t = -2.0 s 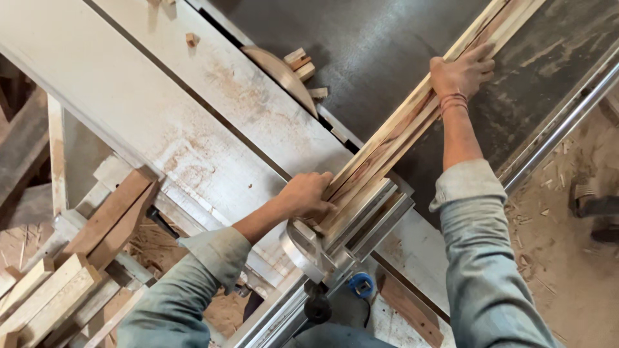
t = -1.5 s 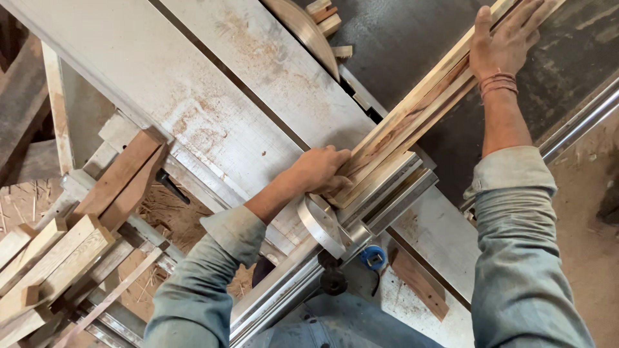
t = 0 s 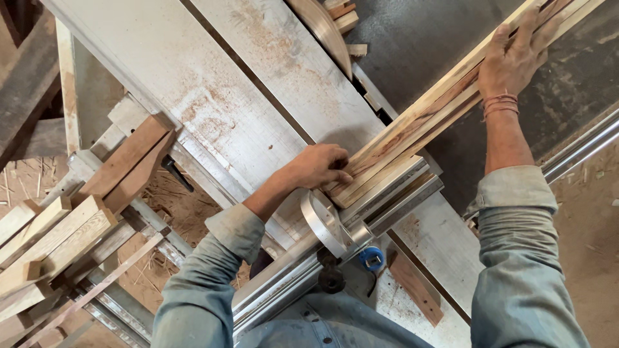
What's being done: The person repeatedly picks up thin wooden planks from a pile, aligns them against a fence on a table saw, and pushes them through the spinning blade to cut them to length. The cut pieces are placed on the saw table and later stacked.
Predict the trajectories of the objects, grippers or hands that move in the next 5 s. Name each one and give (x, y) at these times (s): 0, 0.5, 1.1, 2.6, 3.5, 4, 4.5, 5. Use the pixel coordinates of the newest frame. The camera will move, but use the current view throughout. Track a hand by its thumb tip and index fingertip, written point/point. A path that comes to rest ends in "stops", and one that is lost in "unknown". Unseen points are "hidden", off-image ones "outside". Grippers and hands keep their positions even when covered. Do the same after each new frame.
bundle of long thin wooden planks: (451, 97) (450, 99) (449, 100) (485, 78) outside outside outside (612, 89)
bundle of short cut wood pieces: hidden hidden hidden hidden (375, 159) (375, 165) (373, 167) (372, 171)
left hand: (355, 182)/(344, 166) (354, 178)/(349, 163) (331, 197)/(343, 165) (352, 190)/(344, 166) stops
right hand: (503, 22)/outside (498, 14)/outside (513, 16)/outside (515, 44)/(500, 25) outside (603, 67)/(597, 51) (583, 133)/(584, 99) (405, 162)/(423, 143)

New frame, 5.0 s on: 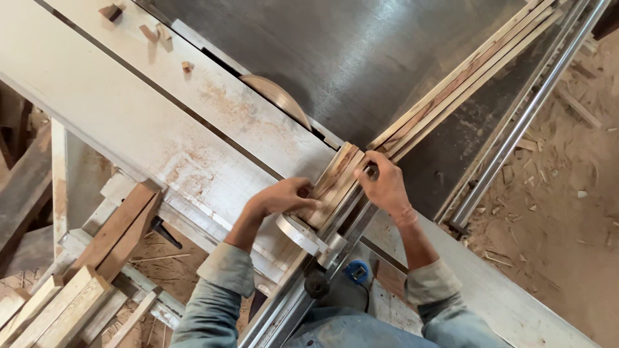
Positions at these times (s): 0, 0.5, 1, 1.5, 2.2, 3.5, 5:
bundle of long thin wooden planks: (464, 82) (464, 82) (464, 82) (444, 76) (385, 105) (372, 117) (388, 106)
bundle of short cut wood pieces: (334, 186) (354, 186) hidden hidden hidden hidden hidden
left hand: (321, 206)/(312, 193) (309, 204)/(322, 193) (315, 205)/(329, 204) (314, 199)/(323, 209) (313, 186)/(313, 177) (320, 213)/(310, 200) (322, 214)/(311, 205)
right hand: (357, 171)/(367, 154) (367, 173)/(385, 157) (522, 137)/(597, 130) (463, 41)/(519, 17) (393, 71)/(444, 49) (382, 90)/(422, 63) (410, 85)/(395, 68)

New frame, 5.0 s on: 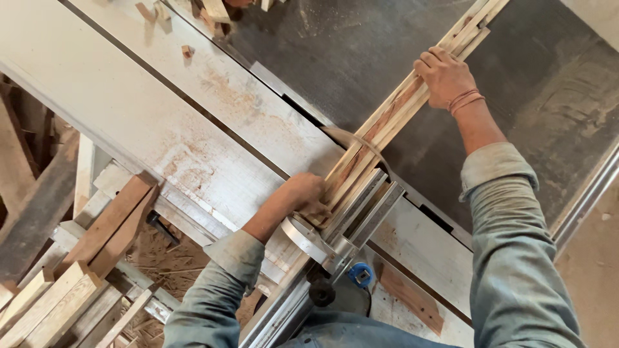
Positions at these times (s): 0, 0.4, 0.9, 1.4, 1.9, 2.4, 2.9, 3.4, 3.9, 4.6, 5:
bundle of long thin wooden planks: (406, 104) (455, 87) (504, 102) (456, 81) (456, 81) (456, 81) (448, 73) (394, 88) (390, 121) (385, 130) (385, 122)
bundle of short cut wood pieces: hidden (346, 185) (344, 184) (345, 183) (369, 192) hidden hidden hidden hidden hidden hidden
left hand: (328, 216)/(316, 205) (329, 216)/(312, 207) (328, 216)/(314, 197) (334, 215)/(321, 184) (315, 201)/(332, 190) (322, 207)/(336, 198) (320, 208)/(329, 222) (305, 190)/(312, 192) (335, 211)/(318, 186) stops
right hand: (428, 82)/(414, 63) (454, 86)/(443, 71) (494, 113)/(483, 93) (364, 175)/(377, 154) (374, 179)/(400, 161) (517, 158)/(580, 161) (456, 31)/(517, 22) (393, 54)/(455, 33) (371, 103)/(435, 83) (393, 97)/(422, 87) (399, 94)/(435, 71)

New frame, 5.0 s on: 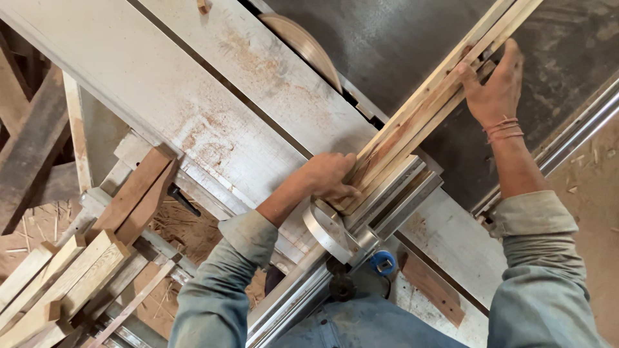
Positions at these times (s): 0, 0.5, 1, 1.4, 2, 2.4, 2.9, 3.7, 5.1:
bundle of long thin wooden planks: (435, 102) (438, 94) (440, 98) (441, 95) (445, 91) (450, 92) (456, 98) (579, 119) (509, 63)
bundle of short cut wood pieces: hidden hidden hidden hidden hidden hidden hidden (375, 172) (535, 189)
left hand: (361, 197)/(348, 167) (347, 202)/(346, 167) (331, 198)/(342, 169) (345, 205)/(340, 171) (353, 201)/(346, 173) (354, 204)/(346, 174) (354, 203)/(347, 179) (355, 205)/(343, 178) (339, 199)/(361, 184)
right hand: (455, 64)/(507, 35) (458, 61)/(472, 35) (454, 62)/(467, 38) (464, 74)/(465, 37) (479, 68)/(452, 43) (481, 67)/(456, 48) (484, 73)/(461, 50) (571, 120)/(556, 97) (559, 171)/(607, 170)

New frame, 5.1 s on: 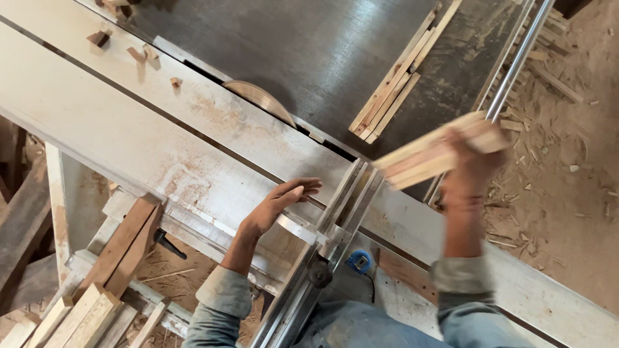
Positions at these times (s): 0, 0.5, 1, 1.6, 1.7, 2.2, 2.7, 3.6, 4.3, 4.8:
bundle of long thin wooden planks: (401, 77) (401, 77) (383, 78) (343, 126) (345, 126) (348, 138) (352, 135) (349, 134) (321, 83) (321, 83)
left hand: (299, 189)/(316, 179) (301, 187)/(317, 177) (291, 183)/(306, 179) (319, 179)/(311, 172) (325, 184)/(308, 178) (321, 204)/(306, 188) stops
right hand: (447, 132)/(476, 124) (428, 85)/(465, 75) (370, 70)/(404, 64) (329, 131)/(363, 126) (341, 128)/(357, 135) (361, 151)/(358, 152) (377, 160)/(377, 155) (324, 216)/(323, 209) (325, 216)/(325, 210) (326, 218)/(327, 214)

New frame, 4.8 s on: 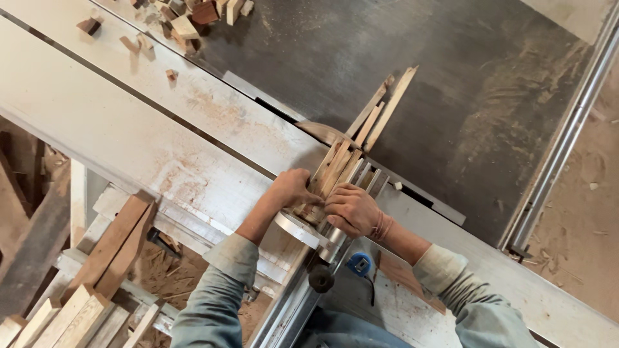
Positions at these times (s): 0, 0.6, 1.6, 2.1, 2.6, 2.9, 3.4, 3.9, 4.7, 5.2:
bundle of short cut wood pieces: (332, 177) (329, 175) (330, 177) (325, 196) (347, 199) (406, 219) (443, 235) (601, 255) hidden hidden
short pale wood block: hidden hidden hidden hidden (379, 230) (424, 252) (442, 275) (463, 283) (408, 315) (376, 323)
short pale wood block: hidden hidden hidden hidden (383, 239) (426, 264) (442, 286) (464, 295) (448, 335) outside
left hand: (320, 205)/(304, 190) (321, 205)/(302, 188) (322, 201)/(312, 183) (304, 213)/(316, 190) (336, 229)/(353, 199) (395, 257)/(409, 224) (438, 270)/(449, 236) (512, 321)/(528, 272) (397, 313)/(419, 300) (362, 310)/(387, 305)
right hand: (329, 218)/(329, 214) (332, 205)/(329, 201) (350, 166)/(362, 150) (323, 211)/(344, 185) (380, 244)/(407, 220) (424, 267)/(451, 242) (442, 290)/(470, 267) (476, 292)/(493, 278) (481, 307)/(459, 276) (447, 335)/(432, 292)

